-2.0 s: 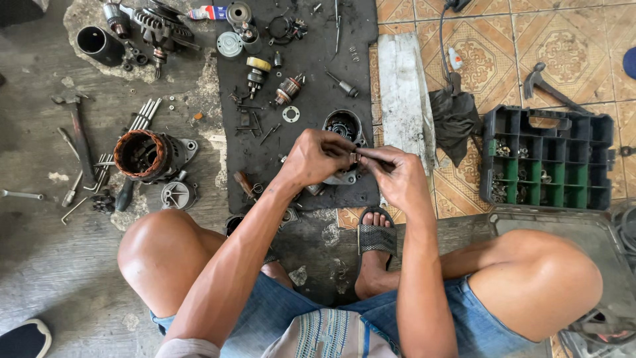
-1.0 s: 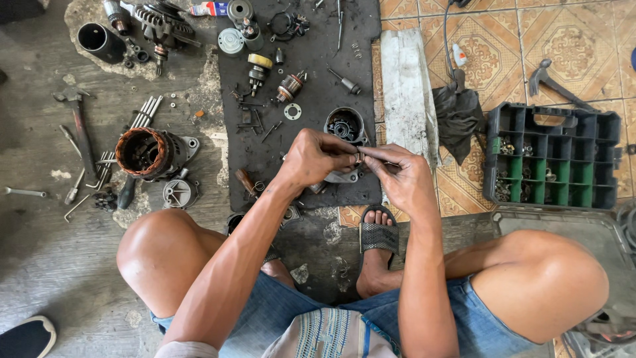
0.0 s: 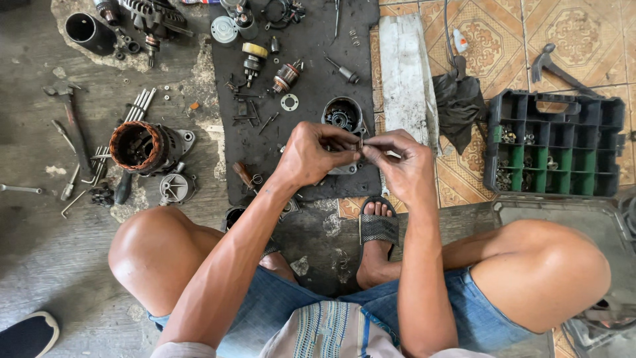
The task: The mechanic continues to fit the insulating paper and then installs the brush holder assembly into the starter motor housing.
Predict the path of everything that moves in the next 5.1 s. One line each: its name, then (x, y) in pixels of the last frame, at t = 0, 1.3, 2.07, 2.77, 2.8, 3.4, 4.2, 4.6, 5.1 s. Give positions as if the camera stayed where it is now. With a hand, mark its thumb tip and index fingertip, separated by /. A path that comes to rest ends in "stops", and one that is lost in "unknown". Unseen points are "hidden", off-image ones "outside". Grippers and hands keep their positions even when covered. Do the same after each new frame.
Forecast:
small copper brush holder assembly: (357, 147) (352, 161) (344, 165) (341, 167) (340, 166) (343, 167) (335, 164) stops
left hand: (359, 157)/(359, 140) (355, 170)/(353, 155) (355, 174)/(353, 164) (349, 173)/(348, 167) (349, 173)/(348, 168) (345, 175)/(347, 171) (335, 173)/(337, 161) stops
right hand: (366, 149)/(369, 140) (361, 170)/(363, 150) (352, 168)/(351, 161) (350, 166)/(349, 165) (349, 166)/(348, 165) (354, 163)/(348, 161) (351, 189)/(355, 183) (354, 194)/(359, 189) (359, 188)/(358, 184)

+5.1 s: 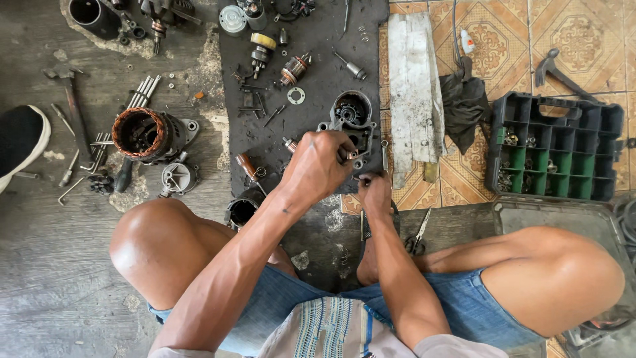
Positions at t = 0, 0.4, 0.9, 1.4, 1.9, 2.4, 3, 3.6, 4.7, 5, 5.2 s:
small copper brush holder assembly: (349, 155) (349, 156) (355, 147) (356, 156) (356, 157) (373, 153) (376, 151) (376, 153) (375, 159) stops
small dark insulating paper piece: hidden hidden hidden (366, 154) (379, 149) (394, 145) (385, 150) (384, 151) hidden hidden hidden
left hand: (348, 164)/(350, 153) (347, 163)/(350, 153) (357, 158)/(361, 144) (355, 165)/(356, 154) (363, 160)/(367, 153) (368, 164)/(372, 148) (373, 159)/(378, 143) (375, 161)/(379, 145) (374, 162)/(381, 151) stops
right hand: (363, 183)/(362, 179) (351, 179)/(360, 176) (402, 149)/(399, 151) (370, 160)/(371, 150) (360, 164)/(366, 155) (399, 155)/(398, 143) (390, 160)/(399, 148) (384, 163)/(388, 149) (371, 160)/(387, 150) stops

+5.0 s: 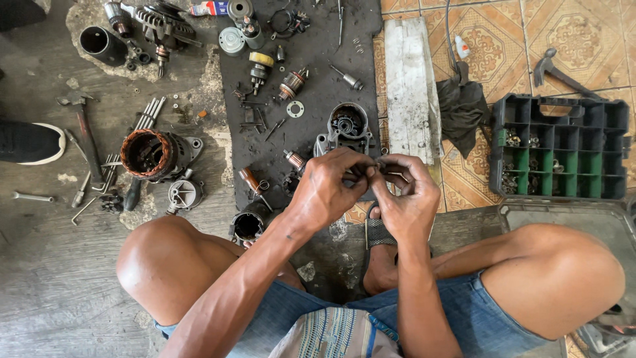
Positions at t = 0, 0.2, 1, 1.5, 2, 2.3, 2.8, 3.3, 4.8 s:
left hand: (367, 176)/(373, 164) (367, 175)/(374, 164) (368, 175)/(373, 160) (373, 175)/(369, 157) (377, 178)/(372, 159) (375, 174)/(374, 157) (368, 163)/(364, 157) stops
right hand: (365, 174)/(378, 164) (364, 175)/(378, 160) (379, 173)/(393, 152) (385, 171)/(385, 162) (387, 167)/(385, 162) (387, 166)/(386, 160) (378, 169)/(375, 161) (364, 176)/(371, 160) (357, 182)/(365, 157)

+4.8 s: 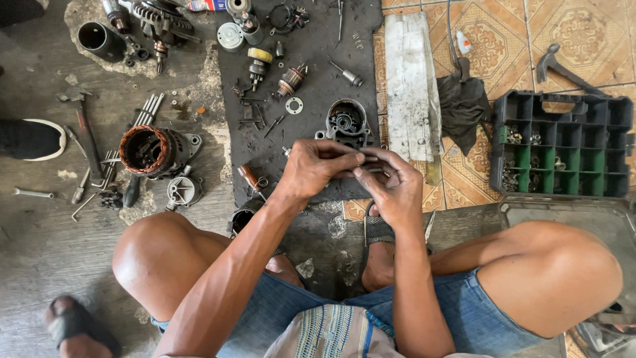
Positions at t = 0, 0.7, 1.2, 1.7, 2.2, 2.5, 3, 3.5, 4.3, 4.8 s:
left hand: (363, 157)/(358, 151) (356, 162)/(355, 146) (349, 155)/(352, 142) (349, 156)/(357, 148) (350, 158)/(355, 152) (351, 155)/(359, 146) (354, 155)/(356, 143) (353, 155)/(355, 142) (353, 159)/(361, 148) (356, 159)/(360, 147)
right hand: (353, 179)/(361, 153) (354, 171)/(362, 152) (362, 167)/(364, 148) (352, 164)/(362, 147) (352, 162)/(361, 151) (360, 160)/(368, 151) stops

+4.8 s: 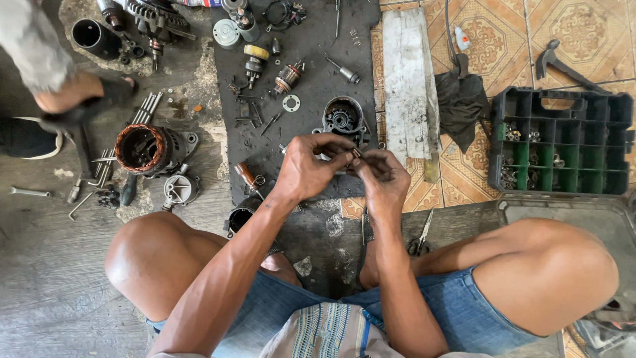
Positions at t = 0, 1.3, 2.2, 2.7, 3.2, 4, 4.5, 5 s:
small copper brush holder assembly: (356, 154) (350, 156) (351, 158) (348, 156) (342, 148) hidden hidden hidden
left hand: (352, 157)/(356, 145) (349, 157)/(347, 142) (351, 160)/(348, 144) (347, 158)/(350, 140) (337, 147)/(348, 144) (344, 134)/(346, 137) (344, 141)/(344, 140) (348, 145)/(341, 137)
right hand: (354, 161)/(362, 155) (365, 167)/(358, 152) (364, 161)/(363, 152) (379, 160)/(378, 142) (393, 143)/(398, 130) (379, 146)/(377, 139) (370, 151)/(368, 144) (365, 152)/(368, 144)

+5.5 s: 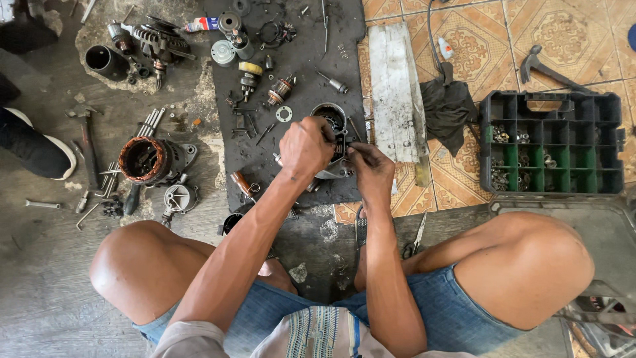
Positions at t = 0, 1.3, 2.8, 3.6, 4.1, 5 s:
right hand: (347, 151)/(350, 146) (350, 149)/(351, 145) (349, 148)/(351, 144) (392, 145)/(391, 142) (354, 150)/(356, 144) (350, 150)/(352, 145)

